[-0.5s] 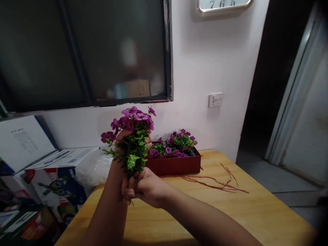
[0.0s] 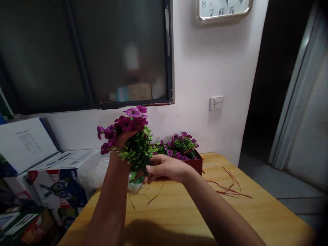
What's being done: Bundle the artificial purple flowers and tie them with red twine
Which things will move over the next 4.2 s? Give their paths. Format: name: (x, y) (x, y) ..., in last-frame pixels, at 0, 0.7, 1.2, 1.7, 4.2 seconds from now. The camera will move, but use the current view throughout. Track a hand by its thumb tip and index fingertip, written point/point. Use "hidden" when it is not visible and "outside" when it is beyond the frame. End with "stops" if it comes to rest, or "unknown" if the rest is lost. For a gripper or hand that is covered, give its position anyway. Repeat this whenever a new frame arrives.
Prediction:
bunch of artificial purple flowers: (132, 137) (157, 138) (162, 140) (168, 139) (140, 136)
right hand: (146, 169)/(142, 172) (156, 168)/(157, 139) (160, 162)/(157, 150) (168, 156)/(164, 146) (157, 173)/(154, 151)

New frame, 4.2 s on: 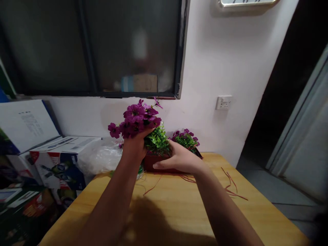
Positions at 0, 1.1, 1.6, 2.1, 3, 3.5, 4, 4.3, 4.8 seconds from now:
bunch of artificial purple flowers: (143, 127) (139, 130) (140, 131) (158, 131) (165, 132) (159, 131) (143, 125) (144, 123) (138, 123)
right hand: (157, 167)/(156, 144) (144, 169)/(161, 175) (142, 180)/(138, 172) (151, 160)/(156, 134) (155, 149)/(156, 145) (162, 155)/(172, 123) (156, 161)/(153, 153) (154, 155)/(155, 153) (156, 162)/(156, 144)

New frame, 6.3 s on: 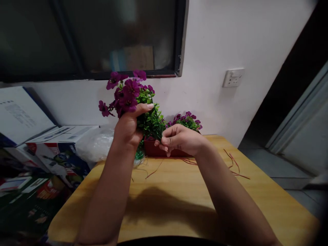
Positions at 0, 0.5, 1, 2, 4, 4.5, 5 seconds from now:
bunch of artificial purple flowers: (136, 107) (126, 107) (129, 107) (134, 108) (136, 105) (132, 107) (147, 111)
piece of red twine: (191, 163) (191, 163) (191, 163) (186, 165) hidden hidden (190, 173)
left hand: (153, 107)/(148, 107) (145, 108)/(139, 111) unknown
right hand: (161, 141)/(164, 148) (144, 142)/(152, 151) (154, 167)/(150, 160) (173, 123)/(175, 124) unknown

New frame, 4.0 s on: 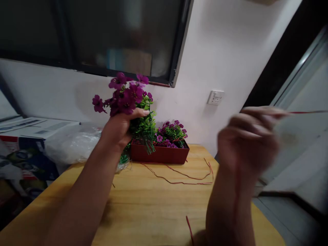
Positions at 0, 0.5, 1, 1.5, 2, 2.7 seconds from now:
bunch of artificial purple flowers: (133, 107) (128, 108) (142, 114) (149, 119) stops
left hand: (148, 112)/(144, 112) (144, 111)/(135, 109) (157, 121)/(150, 121) (153, 139)/(161, 139) (162, 127)/(162, 124) (165, 121)/(161, 118)

